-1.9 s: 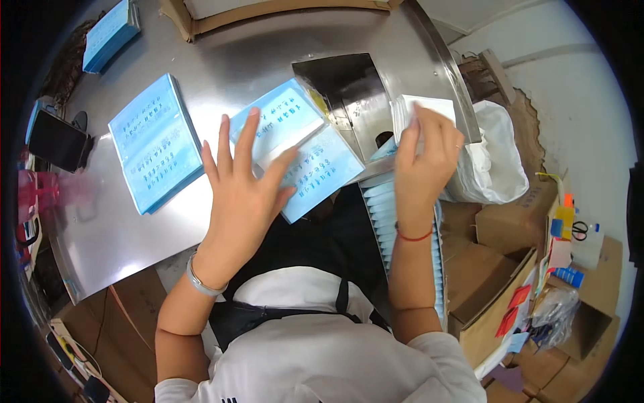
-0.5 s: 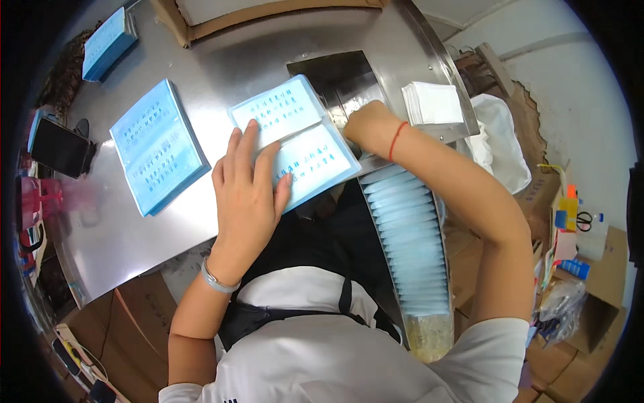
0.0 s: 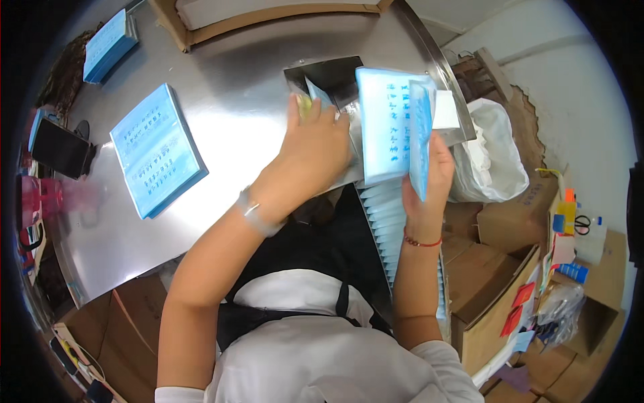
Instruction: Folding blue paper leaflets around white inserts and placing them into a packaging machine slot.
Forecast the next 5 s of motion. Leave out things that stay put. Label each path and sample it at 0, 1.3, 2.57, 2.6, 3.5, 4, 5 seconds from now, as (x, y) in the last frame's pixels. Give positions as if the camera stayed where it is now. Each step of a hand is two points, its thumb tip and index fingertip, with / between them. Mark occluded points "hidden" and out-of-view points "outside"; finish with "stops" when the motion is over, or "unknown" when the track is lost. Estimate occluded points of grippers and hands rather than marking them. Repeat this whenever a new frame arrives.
blue printed wrapper: (399, 129) (318, 182) (393, 217) (394, 215) hidden hidden hidden
blue printed wrapper: (156, 150) (156, 150) (156, 150) (156, 150) (196, 150) (287, 155) (303, 162)
folded white tissue insert: (445, 109) (445, 109) (445, 109) (445, 109) (429, 111) (298, 144) hidden
folded white tissue insert: hidden hidden hidden hidden hidden (425, 119) (303, 170)
left hand: (333, 147)/(336, 119) (316, 220)/(303, 133) (324, 277)/(337, 249) (291, 252)/(302, 223) (202, 165)/(185, 157) (272, 189)/(271, 159) (279, 179)/(298, 141)
right hand: (429, 130)/(408, 132) (312, 211)/(312, 177) (403, 216)/(403, 206) (405, 216)/(404, 206) (414, 124)/(416, 107) (300, 171)/(289, 152) (300, 190)/(289, 175)

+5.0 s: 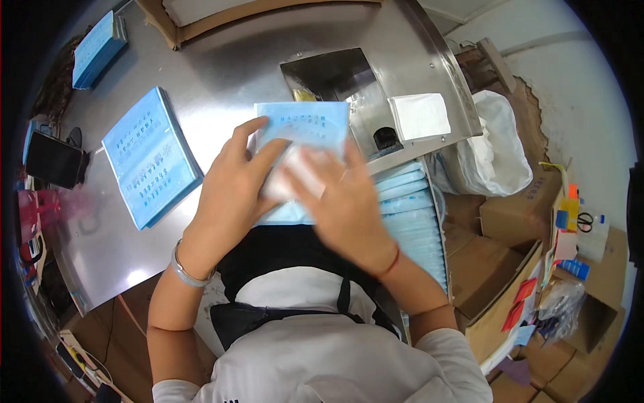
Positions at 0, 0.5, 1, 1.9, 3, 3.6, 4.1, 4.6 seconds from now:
blue printed wrapper: (300, 161) (360, 114) (360, 114) hidden hidden hidden hidden hidden
blue printed wrapper: (150, 157) (150, 157) (240, 167) (276, 159) (286, 154) (293, 158) (318, 110) (358, 120)
folded white tissue insert: (422, 116) (422, 116) (417, 114) (280, 146) hidden hidden hidden hidden
folded white tissue insert: hidden hidden hidden (421, 110) (423, 109) (435, 110) hidden hidden
left hand: (275, 180)/(293, 140) (208, 177)/(196, 153) (242, 165)/(224, 159) (273, 192)/(276, 166) (277, 180)/(265, 163) (281, 198)/(286, 166) (304, 149)/(315, 97) outside
right hand: (297, 192)/(285, 177) (395, 109)/(405, 98) (411, 127)/(414, 107) (399, 123)/(406, 109) (401, 123)/(404, 113) (415, 135)/(414, 108) (321, 123)/(324, 119) outside

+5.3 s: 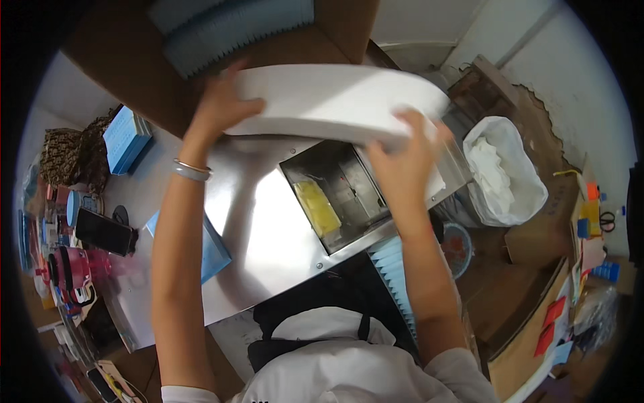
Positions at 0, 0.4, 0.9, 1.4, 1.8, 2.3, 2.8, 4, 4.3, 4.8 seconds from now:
blue printed wrapper: (206, 247) (206, 247) (206, 247) (206, 247) (206, 247) (206, 247) (185, 238) (281, 250) (274, 248) (293, 253)
long stack of white tissues: (332, 101) (437, 170) (442, 176) (459, 191) (480, 193) (429, 192) (389, 206) stops
folded white tissue insert: hidden hidden hidden hidden hidden hidden (432, 155) (291, 237) (278, 220) hidden
folded white tissue insert: hidden hidden hidden hidden hidden hidden hidden (428, 170) (428, 170) (415, 174)
left hand: (259, 100)/(243, 62) (360, 125)/(357, 73) (362, 96)/(332, 77) (382, 124)/(353, 98) (435, 200)/(432, 162) (284, 230)/(288, 210) (185, 248)/(175, 239) (293, 266)/(291, 253) (297, 265)/(283, 243) (305, 268)/(299, 239)
right hand: (380, 142)/(396, 113) (452, 237)/(480, 231) (443, 231)/(474, 224) (446, 230)/(473, 218) (445, 204)/(481, 210) (416, 185)/(432, 168) (423, 182)/(424, 167) (313, 228)/(310, 220) (407, 181)/(413, 170) (410, 200)/(406, 175)

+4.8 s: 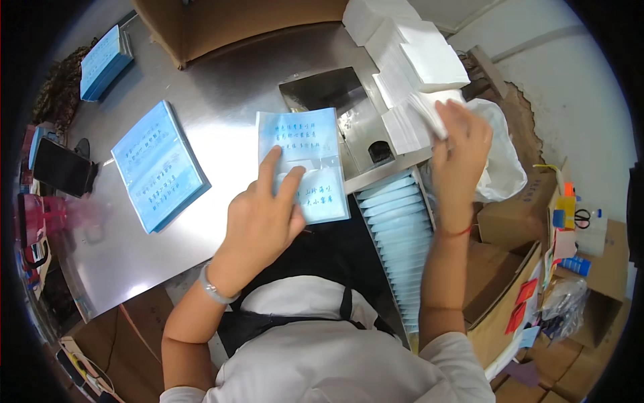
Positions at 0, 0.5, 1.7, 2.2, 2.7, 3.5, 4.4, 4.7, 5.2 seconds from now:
blue printed wrapper: (302, 167) (321, 127) hidden hidden hidden hidden hidden hidden hidden
blue printed wrapper: (157, 165) (157, 165) (287, 160) (289, 164) (307, 149) (368, 140) hidden hidden hidden
blue printed wrapper: hidden hidden (159, 165) (159, 165) (159, 165) (172, 155) (299, 164) (310, 156) (313, 126)
folded white tissue insert: hidden (442, 116) (275, 168) (289, 140) hidden hidden hidden hidden hidden
folded white tissue insert: hidden hidden (434, 121) (430, 115) (307, 153) hidden hidden hidden hidden
folded white tissue insert: hidden hidden hidden hidden (432, 121) (433, 114) (300, 159) hidden hidden
left hand: (295, 206)/(293, 171) (304, 223)/(320, 201) (277, 200)/(275, 186) (314, 187)/(294, 150) (306, 197)/(326, 156) (189, 173)/(174, 169) (283, 194)/(290, 164) (307, 191)/(298, 157) (324, 205)/(345, 171)
right hand: (421, 141)/(421, 114) (337, 126)/(340, 121) (302, 172)/(291, 156) (419, 136)/(419, 116) (314, 159)/(310, 151) (419, 133)/(422, 121) (407, 136)/(411, 120) (422, 139)/(421, 119) (328, 137)/(329, 135)

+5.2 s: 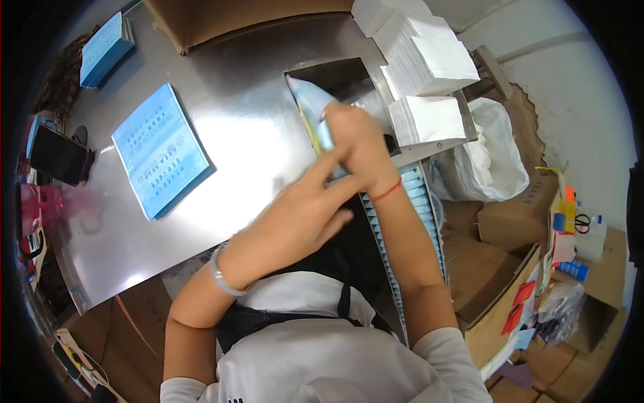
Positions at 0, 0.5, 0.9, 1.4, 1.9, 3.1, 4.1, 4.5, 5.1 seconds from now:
blue printed wrapper: (317, 116) (368, 123) (368, 123) hidden hidden hidden hidden hidden hidden
blue printed wrapper: (160, 151) (235, 131) (292, 156) (287, 146) (301, 163) hidden hidden hidden hidden
blue printed wrapper: hidden hidden (158, 153) (158, 153) (158, 153) (298, 156) (320, 148) (339, 127) (339, 127)
blue printed wrapper: hidden hidden hidden hidden hidden (160, 151) (160, 151) (156, 147) (296, 156)
folded white tissue insert: (436, 118) (431, 114) (288, 193) hidden hidden hidden hidden hidden hidden
folded white tissue insert: hidden hidden (433, 124) (428, 117) (293, 188) hidden hidden hidden hidden
folded white tissue insert: hidden hidden hidden hidden (431, 125) (297, 160) hidden hidden hidden
folded white tissue insert: hidden hidden hidden hidden hidden (432, 128) (329, 146) hidden hidden
folded white tissue insert: hidden hidden hidden hidden hidden hidden (424, 125) (424, 125) (406, 122)
left hand: (326, 197)/(350, 162) (245, 163)/(227, 151) (270, 191)/(270, 153) (315, 172)/(298, 144) (279, 181)/(290, 142) (277, 192)/(269, 161) (299, 179)/(319, 139) (165, 165)/(147, 163) (316, 203)/(296, 176)
right hand: (331, 128)/(333, 126) (414, 127)/(416, 111) (293, 211)/(279, 193) (405, 129)/(412, 113) (295, 199)/(285, 184) (303, 175)/(294, 154) (315, 159)/(311, 143) (397, 121)/(404, 114) (396, 139)/(399, 124)

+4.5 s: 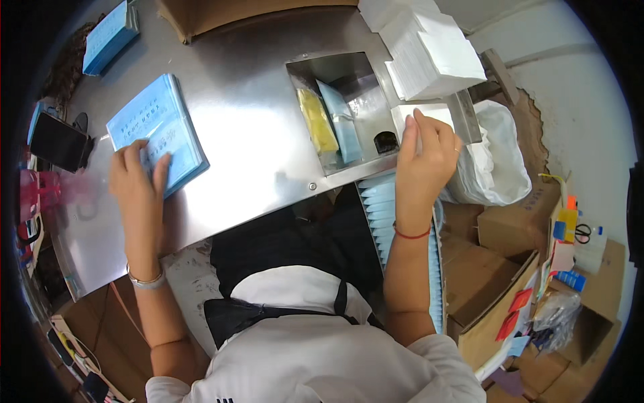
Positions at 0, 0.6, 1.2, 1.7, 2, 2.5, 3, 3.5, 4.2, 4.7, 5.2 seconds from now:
blue printed wrapper: (154, 135) (295, 149) (301, 155) (304, 150) (287, 143) (311, 129) (366, 116) (366, 116) hidden hidden hidden
blue printed wrapper: hidden (157, 140) (157, 140) (157, 140) (157, 140) (157, 140) (157, 140) (158, 138) (289, 155) (294, 149) (298, 147)
block of white tissues: (436, 63) (436, 63) (436, 63) (436, 63) (436, 63) (436, 63) (436, 63) (431, 66) (432, 94) stops
folded white tissue insert: (425, 118) (409, 118) (359, 139) (298, 142) hidden hidden hidden hidden hidden hidden hidden
folded white tissue insert: hidden hidden hidden hidden hidden hidden hidden hidden (292, 177) (290, 137) hidden
folded white tissue insert: hidden hidden hidden hidden hidden hidden hidden hidden (455, 83) (455, 83) (447, 95)
left hand: (163, 154)/(146, 151) (314, 197)/(295, 169) (284, 189)/(288, 155) (281, 185)/(295, 156) (303, 163)/(289, 125) (308, 182)/(348, 142) (172, 184)/(165, 160) (157, 162)/(144, 156) (278, 180)/(271, 152) (283, 183)/(289, 154) (300, 185)/(289, 152)
right hand: (400, 117)/(407, 110) (398, 135)/(402, 120) (378, 163)/(363, 142) (404, 122)/(407, 108) (407, 130)/(409, 113) (317, 137)/(318, 134) (418, 132)/(430, 117) (429, 52)/(436, 55) (298, 189)/(286, 171) (423, 87)/(434, 68) (446, 104)/(447, 86)

